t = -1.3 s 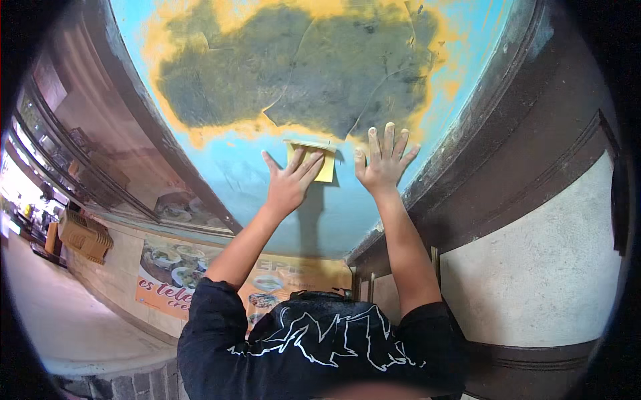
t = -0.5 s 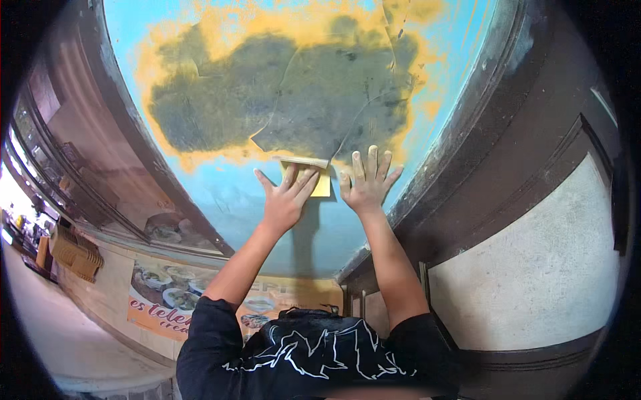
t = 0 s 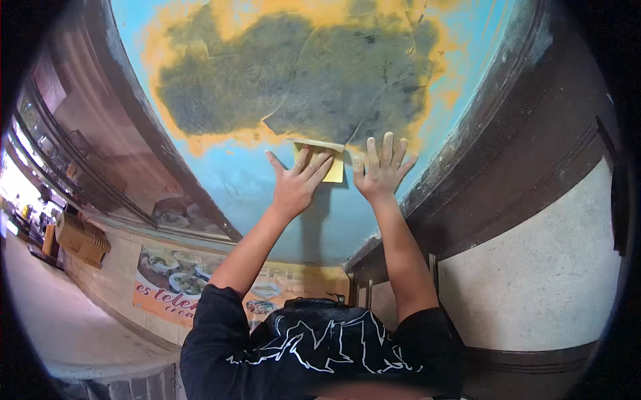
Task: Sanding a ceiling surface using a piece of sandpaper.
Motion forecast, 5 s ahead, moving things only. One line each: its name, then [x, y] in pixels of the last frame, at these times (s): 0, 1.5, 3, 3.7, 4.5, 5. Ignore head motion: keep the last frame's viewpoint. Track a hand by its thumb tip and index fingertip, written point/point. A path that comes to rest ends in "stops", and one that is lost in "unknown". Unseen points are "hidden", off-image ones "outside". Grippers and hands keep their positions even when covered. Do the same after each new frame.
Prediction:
yellow sandpaper sheet: [319, 162] [300, 160] [314, 178] [316, 168] [314, 191] [318, 183]
left hand: [312, 177]/[328, 158] [292, 178]/[309, 156] [307, 192]/[321, 173] [307, 182]/[325, 162] [306, 205]/[321, 186] [311, 198]/[325, 177]

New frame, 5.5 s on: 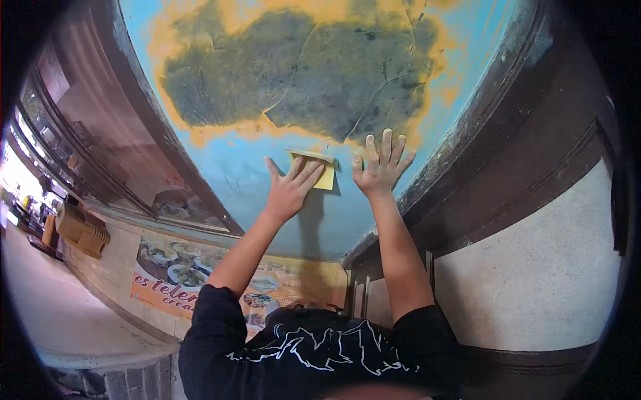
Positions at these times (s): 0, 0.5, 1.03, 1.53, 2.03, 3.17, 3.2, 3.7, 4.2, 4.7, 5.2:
yellow sandpaper sheet: [312, 170] [312, 159] [312, 152] [317, 160] [313, 170] [317, 154] [316, 154] [318, 165] [320, 169] [317, 178] [313, 173]
left hand: [304, 183]/[320, 164] [303, 173]/[320, 155] [306, 171]/[323, 151] [307, 175]/[326, 156] [304, 182]/[322, 164] [308, 170]/[323, 153] [309, 168]/[325, 150] [310, 178]/[325, 160] [311, 182]/[329, 164] [309, 190]/[328, 174] [304, 186]/[324, 170]

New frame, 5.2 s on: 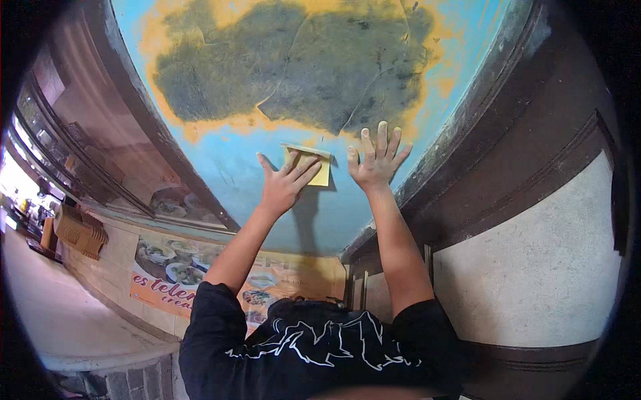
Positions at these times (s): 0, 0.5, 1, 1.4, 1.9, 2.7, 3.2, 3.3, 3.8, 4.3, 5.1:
yellow sandpaper sheet: [307, 166] [305, 158] [300, 149] [290, 158] [280, 153] [263, 154] [257, 153] [264, 136] [264, 141] [266, 159] [261, 155]
left hand: [298, 180]/[318, 163] [295, 170]/[314, 154] [288, 164]/[309, 145] [279, 172]/[297, 155] [202, 156]/[201, 134] [207, 121]/[202, 106] unknown
right hand: [354, 147]/[364, 130] [351, 143]/[362, 125] [345, 145]/[356, 125] [302, 179]/[301, 158] [262, 172]/[277, 143] [252, 166]/[252, 144] [250, 167]/[245, 141] [254, 156]/[251, 128] [250, 158]/[251, 133] [257, 172]/[255, 149] [256, 169]/[250, 144]

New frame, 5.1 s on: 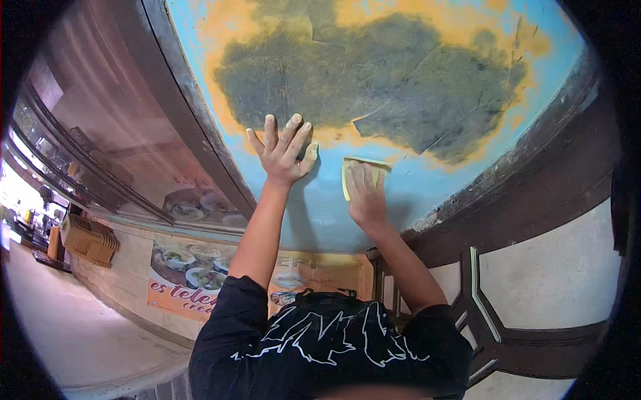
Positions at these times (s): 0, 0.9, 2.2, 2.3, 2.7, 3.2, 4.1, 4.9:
yellow sandpaper sheet: [365, 179] [359, 183] [359, 183] [361, 169] [362, 168] [362, 162] stops
right hand: [358, 192]/[353, 167] [354, 197]/[345, 175] [350, 196]/[344, 173] [351, 183]/[345, 158] [352, 184]/[344, 160] [355, 179]/[344, 153] [352, 186]/[348, 159] [350, 184]/[347, 155]

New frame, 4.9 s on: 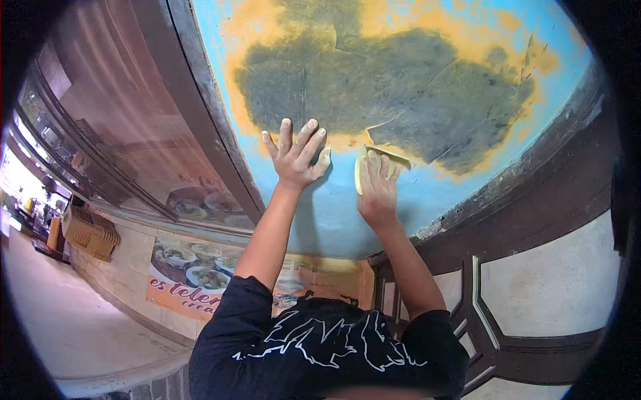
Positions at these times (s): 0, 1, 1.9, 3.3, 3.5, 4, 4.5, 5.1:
yellow sandpaper sheet: [380, 171] [364, 190] [362, 189] [378, 174] [372, 180] [364, 191] [352, 188] [353, 175]
left hand: [324, 148]/[323, 131] [325, 147]/[324, 128] [325, 146]/[324, 128] [322, 150]/[318, 130] [325, 156]/[321, 134] [309, 185]/[281, 141] [305, 186]/[275, 139] [294, 192]/[273, 140]
right hand: [363, 189]/[363, 162] [353, 203]/[349, 181] [350, 200]/[349, 176] [362, 190]/[362, 162] [360, 197]/[360, 169] [353, 209]/[349, 181] [338, 202]/[336, 175] [341, 194]/[332, 165]

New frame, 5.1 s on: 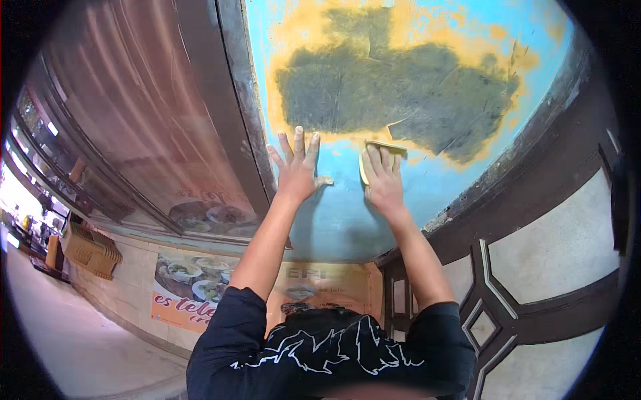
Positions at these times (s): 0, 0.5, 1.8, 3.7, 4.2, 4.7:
yellow sandpaper sheet: [382, 163] [388, 150] [368, 149] [340, 166] [349, 155] [354, 145]
left hand: [330, 182]/[314, 135] [308, 165]/[315, 136] [309, 167]/[315, 131] [318, 174]/[311, 135] stops
right hand: [372, 181]/[364, 155] [378, 168]/[375, 140] [356, 163]/[352, 139] [333, 178]/[326, 158] [343, 171]/[335, 147] [343, 165]/[337, 140]

